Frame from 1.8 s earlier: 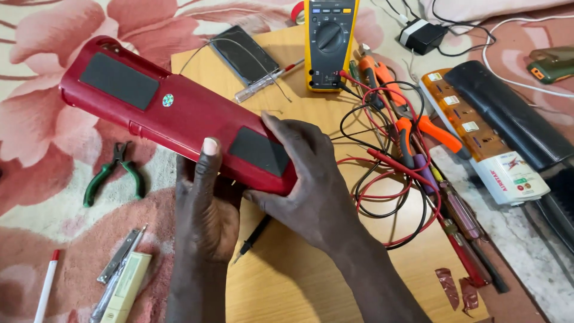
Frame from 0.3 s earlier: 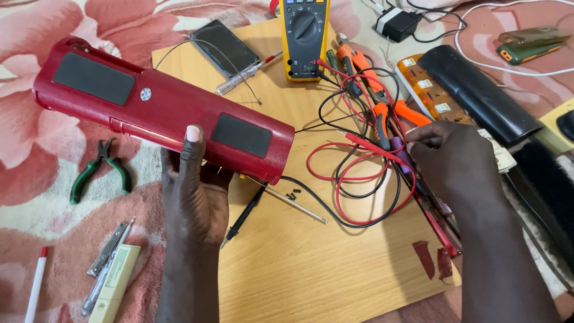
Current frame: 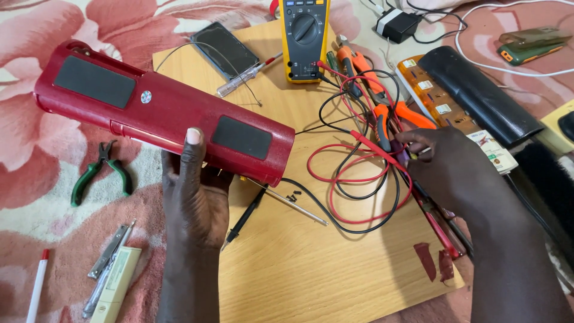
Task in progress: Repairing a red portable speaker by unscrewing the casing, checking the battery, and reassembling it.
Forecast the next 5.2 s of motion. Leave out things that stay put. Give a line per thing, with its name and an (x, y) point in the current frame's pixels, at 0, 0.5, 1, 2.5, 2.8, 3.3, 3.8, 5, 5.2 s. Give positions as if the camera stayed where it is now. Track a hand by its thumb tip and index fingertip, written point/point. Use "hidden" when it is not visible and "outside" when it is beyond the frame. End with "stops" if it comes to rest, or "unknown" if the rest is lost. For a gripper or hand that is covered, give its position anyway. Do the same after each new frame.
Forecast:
red portable speaker: (165, 114) (165, 114) (166, 115) (201, 124) (228, 129) (256, 131) (261, 120) stops
purple cylindrical battery: (400, 153) (402, 154) (402, 152) (333, 156) (368, 114) (379, 106) (317, 112) (248, 126) (245, 122)
left hand: (195, 137)/(173, 109) (194, 137)/(175, 111) (194, 136)/(172, 108) (200, 145)/(195, 109) (93, 166)/(153, 97) (124, 146)/(177, 124) (144, 143)/(185, 119) (148, 136)/(188, 126) (151, 140)/(183, 130)
right hand: (421, 166)/(394, 143) (408, 169)/(394, 131) (405, 161)/(396, 148) (337, 107)/(310, 128) (343, 107)/(345, 118) (354, 98)/(348, 101) (300, 118)/(314, 93) (278, 123)/(289, 117) (272, 121)/(290, 105)

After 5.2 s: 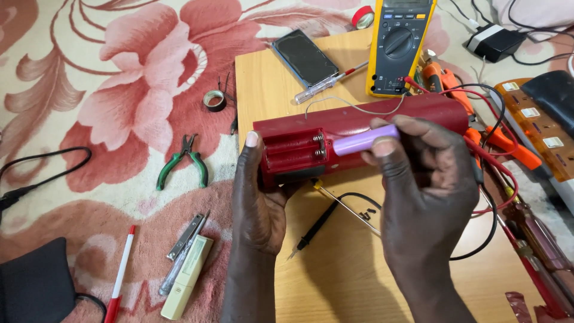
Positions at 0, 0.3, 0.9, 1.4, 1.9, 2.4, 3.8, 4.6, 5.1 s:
purple cylindrical battery: (366, 140) (311, 165) (298, 161) (292, 170) (282, 174) (294, 173) (298, 173) (295, 172) (295, 168)
left hand: (252, 143)/(275, 135) (256, 142)/(284, 132) (269, 141)/(276, 146) (261, 137)/(275, 163) (259, 136)/(277, 146) (264, 142)/(278, 138) (269, 147)/(282, 142) (266, 144)/(273, 149) (265, 145)/(273, 140)
right hand: (383, 140)/(401, 125) (303, 173)/(313, 151) (275, 191)/(276, 174) (280, 181)/(276, 169) (277, 186)/(281, 162) (275, 190)/(323, 124) (292, 162)/(309, 135) (312, 158)/(314, 130) (432, 135)/(414, 124)

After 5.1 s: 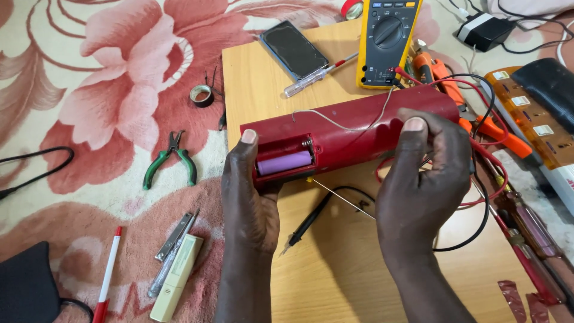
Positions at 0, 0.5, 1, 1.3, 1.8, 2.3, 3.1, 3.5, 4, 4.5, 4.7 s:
red portable speaker: (348, 133) (339, 145) (322, 147) (322, 146) (306, 144) (323, 136) (345, 133) (351, 137) (348, 137) stops
purple cylindrical battery: (284, 162) (269, 165) (239, 163) (241, 141) hidden hidden hidden hidden hidden hidden hidden
left hand: (252, 139)/(260, 134) (231, 138)/(252, 132) (196, 138)/(224, 134) (191, 141)/(221, 142) (184, 143)/(212, 129) (213, 148)/(235, 135) (236, 147)/(239, 122) (239, 147)/(238, 117) (238, 147)/(240, 122) (234, 145)/(239, 124) (236, 148)/(239, 127)
right hand: (422, 124)/(404, 114) (312, 187)/(347, 113) (397, 132)/(412, 91) (404, 122)/(399, 119) (411, 133)/(400, 123) (439, 107)/(407, 155) (467, 103)/(429, 109) (471, 106)/(442, 104) (468, 106)/(434, 108) stops

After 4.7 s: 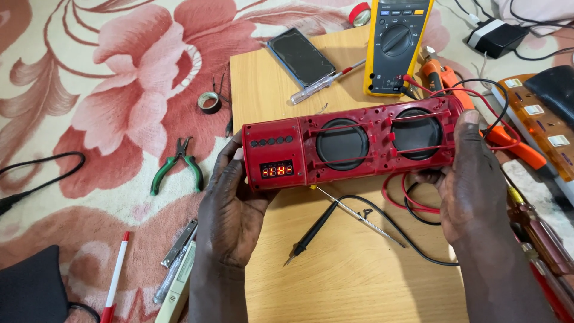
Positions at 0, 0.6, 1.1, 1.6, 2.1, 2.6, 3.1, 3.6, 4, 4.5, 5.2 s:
red portable speaker: (352, 144) (350, 144) (346, 146) (343, 147) (341, 143) (327, 125) (314, 132) (301, 147) (298, 145) (310, 136) (301, 132)
purple cylindrical battery: hidden hidden hidden hidden hidden hidden (232, 127) (234, 159) (234, 157) (254, 147) (234, 144)
yellow and black screwdriver: (326, 194) (326, 194) (326, 194) (326, 194) (326, 194) (326, 194) (326, 194) (326, 194) (326, 194) (326, 194) (326, 177)
left hand: (242, 156)/(246, 134) (238, 155)/(243, 135) (239, 156)/(238, 139) (237, 160)/(236, 141) (224, 149)/(244, 132) (194, 149)/(221, 122) (182, 150)/(200, 133) (185, 152)/(200, 146) (199, 150)/(213, 142) (225, 144)/(228, 143) (240, 152)/(229, 142)
right hand: (476, 116)/(439, 115) (473, 116)/(438, 115) (468, 118)/(443, 111) (463, 119)/(426, 115) (463, 119)/(425, 118) (434, 125)/(424, 84) (410, 135)/(421, 105) (394, 148)/(392, 121) (388, 159)/(393, 111) (351, 159)/(352, 157) (340, 183)/(331, 170)

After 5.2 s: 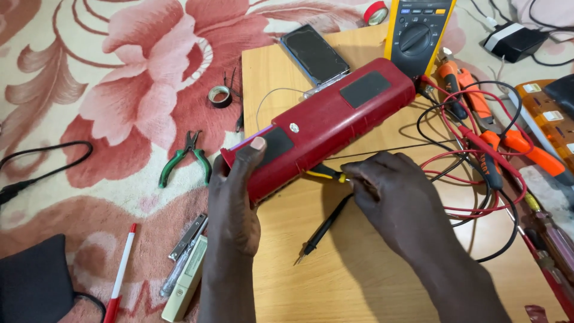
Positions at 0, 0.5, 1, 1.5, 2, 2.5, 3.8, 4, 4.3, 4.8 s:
red portable speaker: (319, 129) (310, 125) (311, 121) (312, 122) (318, 125) stops
yellow and black screwdriver: (341, 177) (373, 165) (453, 146) (426, 151) (394, 153) (390, 152) (473, 121) (468, 120) (476, 117) (494, 113)
left hand: (257, 147)/(243, 137) (217, 142)/(274, 146) (270, 138)/(254, 153) (273, 144)/(235, 153) (231, 145)/(222, 143) (281, 168)/(303, 162) (377, 207)/(395, 191) (387, 206)/(402, 196) (388, 210)/(405, 201) (393, 204)/(401, 192)
right hand: (353, 183)/(345, 169) (384, 171)/(373, 156) (454, 139)/(457, 122) (431, 145)/(416, 130) (400, 152)/(394, 134) (396, 151)/(390, 137) (476, 116)/(485, 108) (472, 118)/(476, 105) (479, 117)/(487, 102) (487, 117)/(497, 101)

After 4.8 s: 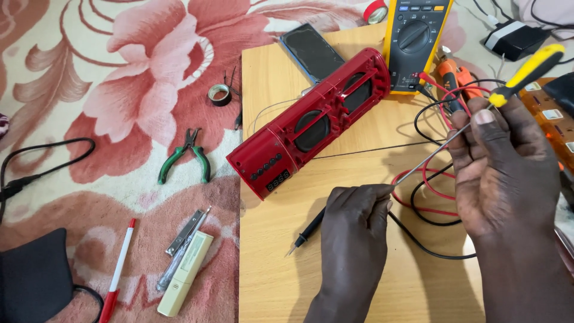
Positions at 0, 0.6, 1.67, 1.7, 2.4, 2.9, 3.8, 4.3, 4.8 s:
red portable speaker: (310, 123) (310, 123) (310, 123) (310, 123) (308, 123) (313, 121) (301, 115) (321, 109) (322, 112)
yellow and black screwdriver: (484, 109) (498, 121) (464, 125) (465, 125) (428, 157) (389, 163) (356, 162) (389, 138) (445, 123)
left hand: (385, 201)/(393, 189) (289, 153)/(292, 156) (349, 176)/(362, 183) (347, 175)/(359, 180) (208, 149)/(234, 147) (239, 139)/(242, 146) (225, 146)/(230, 159) (261, 141)/(263, 151) (264, 136)/(260, 136)
right hand: (479, 114)/(489, 98) (521, 98)/(484, 108) (491, 106)/(496, 104) (491, 106)/(500, 101) (467, 153)/(510, 161) (410, 164)/(462, 172) (368, 171)/(405, 169) (407, 137)/(456, 116) (487, 113)/(560, 83)

